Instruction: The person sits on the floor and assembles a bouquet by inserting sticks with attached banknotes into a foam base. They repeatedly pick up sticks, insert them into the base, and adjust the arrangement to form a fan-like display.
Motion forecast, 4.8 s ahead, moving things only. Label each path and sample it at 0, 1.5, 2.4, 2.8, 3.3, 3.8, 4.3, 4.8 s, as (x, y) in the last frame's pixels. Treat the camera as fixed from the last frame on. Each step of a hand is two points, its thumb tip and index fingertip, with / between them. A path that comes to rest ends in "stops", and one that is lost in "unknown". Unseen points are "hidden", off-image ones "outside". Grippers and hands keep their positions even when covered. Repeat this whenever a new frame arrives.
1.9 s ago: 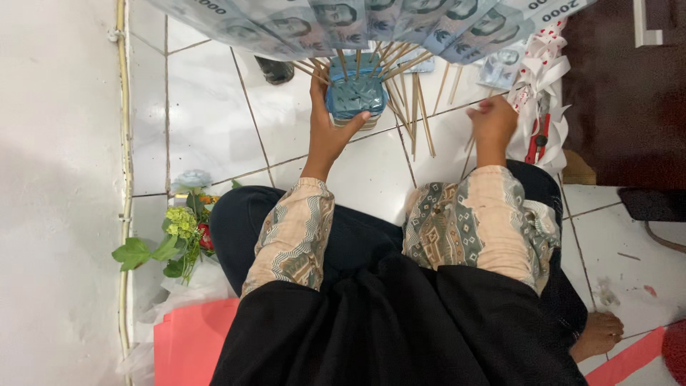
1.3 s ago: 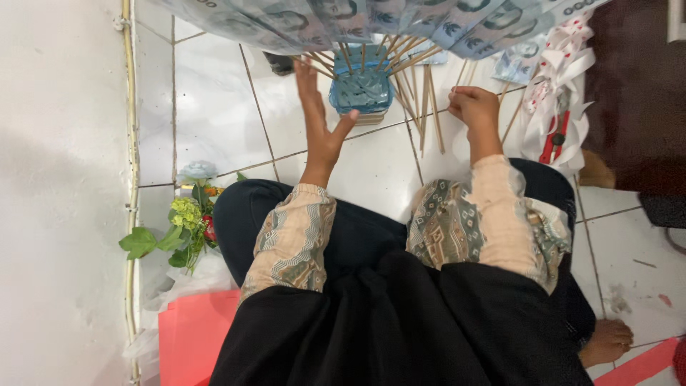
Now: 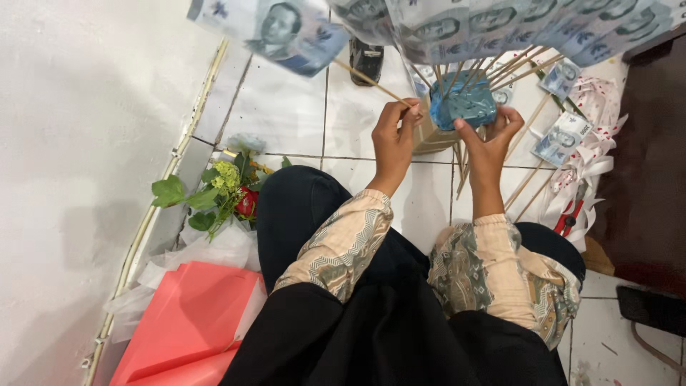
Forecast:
banknote bouquet on blue foam base: (462, 100) (474, 127) stops
wooden stick with 2000 banknote: (327, 57) (340, 106) (329, 108) (329, 110) (341, 103) (370, 102) (379, 97) (380, 97)
left hand: (413, 106)/(419, 102) (433, 122)/(439, 119) (433, 124)/(434, 119) (433, 127)/(435, 121) (440, 123)/(443, 121) (445, 123)/(449, 129) (444, 126)/(450, 126) (443, 129)/(448, 128)
right hand: (455, 121)/(501, 112) (469, 138)/(483, 121) (464, 139)/(477, 122) (468, 140)/(479, 125) (463, 136)/(475, 121) stops

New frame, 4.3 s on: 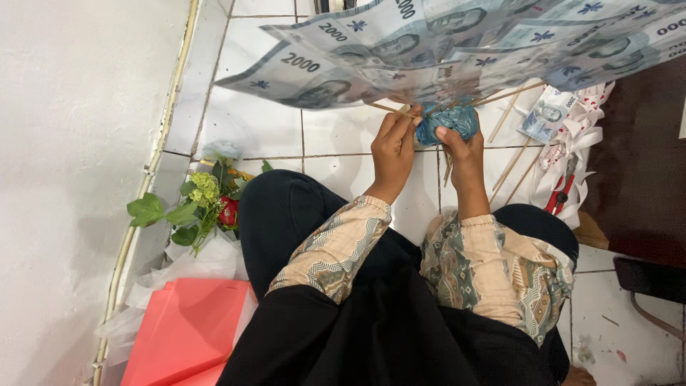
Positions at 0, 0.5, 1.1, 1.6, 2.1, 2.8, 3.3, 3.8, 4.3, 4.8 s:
wooden stick with 2000 banknote: (345, 94) (347, 93) (352, 81) (350, 92) (344, 100) (343, 101) (356, 110) (371, 109) (382, 112) (367, 113)
left hand: (416, 119)/(422, 118) (416, 121)/(420, 119) (415, 120)/(420, 117) (415, 121)/(420, 119) (417, 121)/(420, 118) (416, 121)/(418, 121) (428, 119)/(428, 124) (435, 119)/(436, 123) (436, 121)/(434, 124) (429, 123)/(427, 118)

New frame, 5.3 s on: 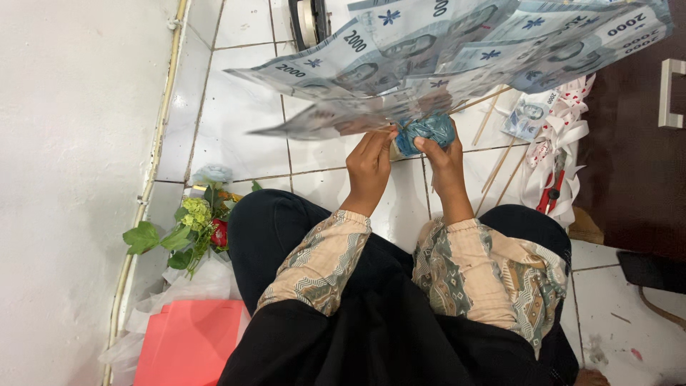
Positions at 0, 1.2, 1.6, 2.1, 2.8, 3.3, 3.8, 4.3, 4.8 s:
banknote bouquet on blue foam base: (424, 130) (424, 130) (423, 129) (424, 123) (406, 89) (407, 90) (396, 76) stops
wooden stick with 2000 banknote: (343, 122) (353, 118) (353, 118) (353, 106) hidden hidden hidden hidden hidden
wooden stick with 2000 banknote: (493, 104) (493, 104) (493, 104) (493, 104) (493, 104) (493, 104) (493, 104) (515, 67) (562, 32)
left hand: (393, 134)/(396, 136) (398, 131)/(397, 134) (397, 132)/(396, 135) (399, 129)/(398, 131) (404, 132)/(372, 94) (402, 134)/(372, 95) (395, 121)/(360, 81) (396, 120)/(362, 74) (397, 121)/(363, 71)
right hand: (416, 138)/(428, 115) (415, 140)/(427, 115) (412, 141)/(424, 117) (413, 132)/(426, 112) (406, 102)/(438, 82) (397, 138)/(428, 91) (535, 109)/(533, 106) (479, 138)/(482, 133) (495, 97)/(503, 92)

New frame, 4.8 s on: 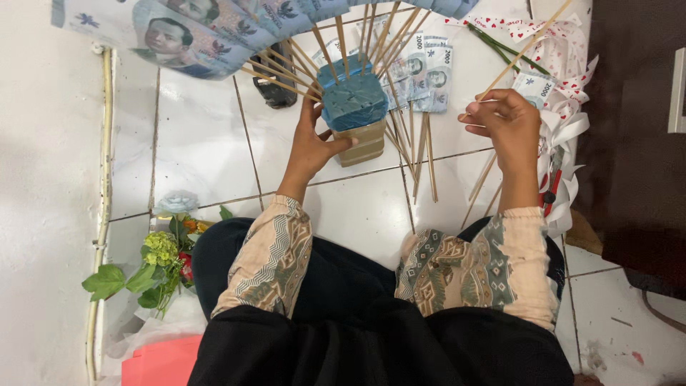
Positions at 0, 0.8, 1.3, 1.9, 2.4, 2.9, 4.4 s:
banknote bouquet on blue foam base: (353, 94) (392, 125) (389, 123) stops
wooden stick with 2000 banknote: (541, 32) (497, 27) (477, 34) (470, 18) (464, 49) (497, 54) (427, 74)
left hand: (357, 142)/(315, 85) (390, 166)/(366, 100) stops
right hand: (470, 105)/(479, 98) (408, 117)/(417, 116) (400, 121)/(408, 124) (401, 123)/(410, 122) (396, 125)/(405, 126) (401, 119)/(411, 106) (398, 123)/(408, 119)

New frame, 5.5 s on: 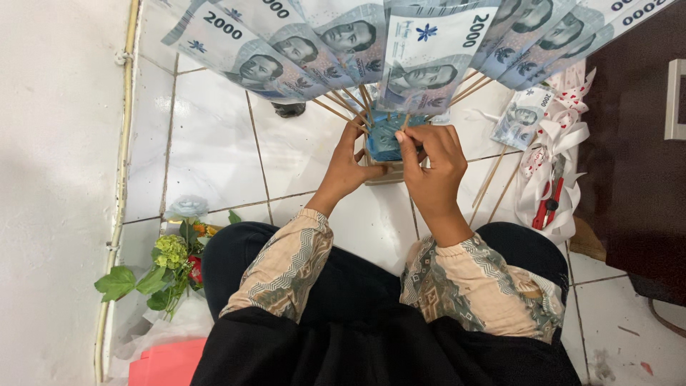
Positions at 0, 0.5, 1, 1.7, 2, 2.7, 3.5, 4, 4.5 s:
banknote bouquet on blue foam base: (390, 131) (385, 125) (341, 106) (339, 116) (350, 114) (390, 137) stops
wooden stick with 2000 banknote: (418, 91) (392, 81) (332, 57) (333, 83) (346, 71) (409, 97) (403, 96) stops
wooden stick with 2000 banknote: hidden hidden (434, 121) (466, 100) (623, 65) (552, 64) (514, 42) (485, 56) (488, 66)
left hand: (390, 169)/(369, 110) (393, 159)/(353, 107) (354, 133)/(305, 86) (353, 135)/(300, 85) (359, 136)/(321, 93) (395, 162)/(365, 107) stops
right hand: (401, 131)/(405, 134) (419, 131)/(420, 125) (437, 155)/(437, 152) (448, 149)/(448, 150) (551, 92)/(558, 97) (469, 109)/(480, 102) (438, 113)/(443, 112) (424, 119)/(430, 121) (407, 134)/(421, 126)

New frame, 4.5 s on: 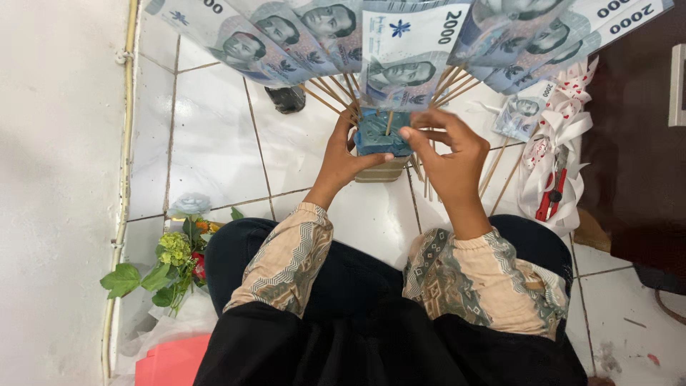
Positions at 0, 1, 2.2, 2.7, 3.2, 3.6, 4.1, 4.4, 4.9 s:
banknote bouquet on blue foam base: (384, 130) (386, 132) (384, 127) (366, 114) (361, 109) (377, 123) stops
wooden stick with 2000 banknote: (400, 86) (406, 91) (385, 77) (350, 61) (342, 60) (364, 70) (366, 72) (365, 71) (369, 76)
wooden stick with 2000 banknote: (482, 56) (476, 74) (448, 72) (410, 52) (397, 57) (425, 66) (429, 69) (427, 68) (431, 74)
wooden stick with 2000 banknote: (511, 136) (511, 136) (511, 136) (512, 138) (522, 100) (558, 66) (532, 78) (522, 80) (513, 78)
left hand: (394, 160)/(363, 100) (396, 160)/(362, 100) (391, 159)/(359, 103) (377, 143)/(335, 88) (368, 133)/(333, 88) (383, 145)/(356, 97) (386, 147)/(361, 100) stops
right hand: (402, 126)/(416, 118) (414, 121)/(420, 122) (434, 118)/(439, 110) (483, 178)/(496, 176) (483, 138)/(490, 140) (473, 104)/(486, 106) (452, 105)/(464, 109) (447, 107)/(457, 111) (442, 109)/(453, 112)

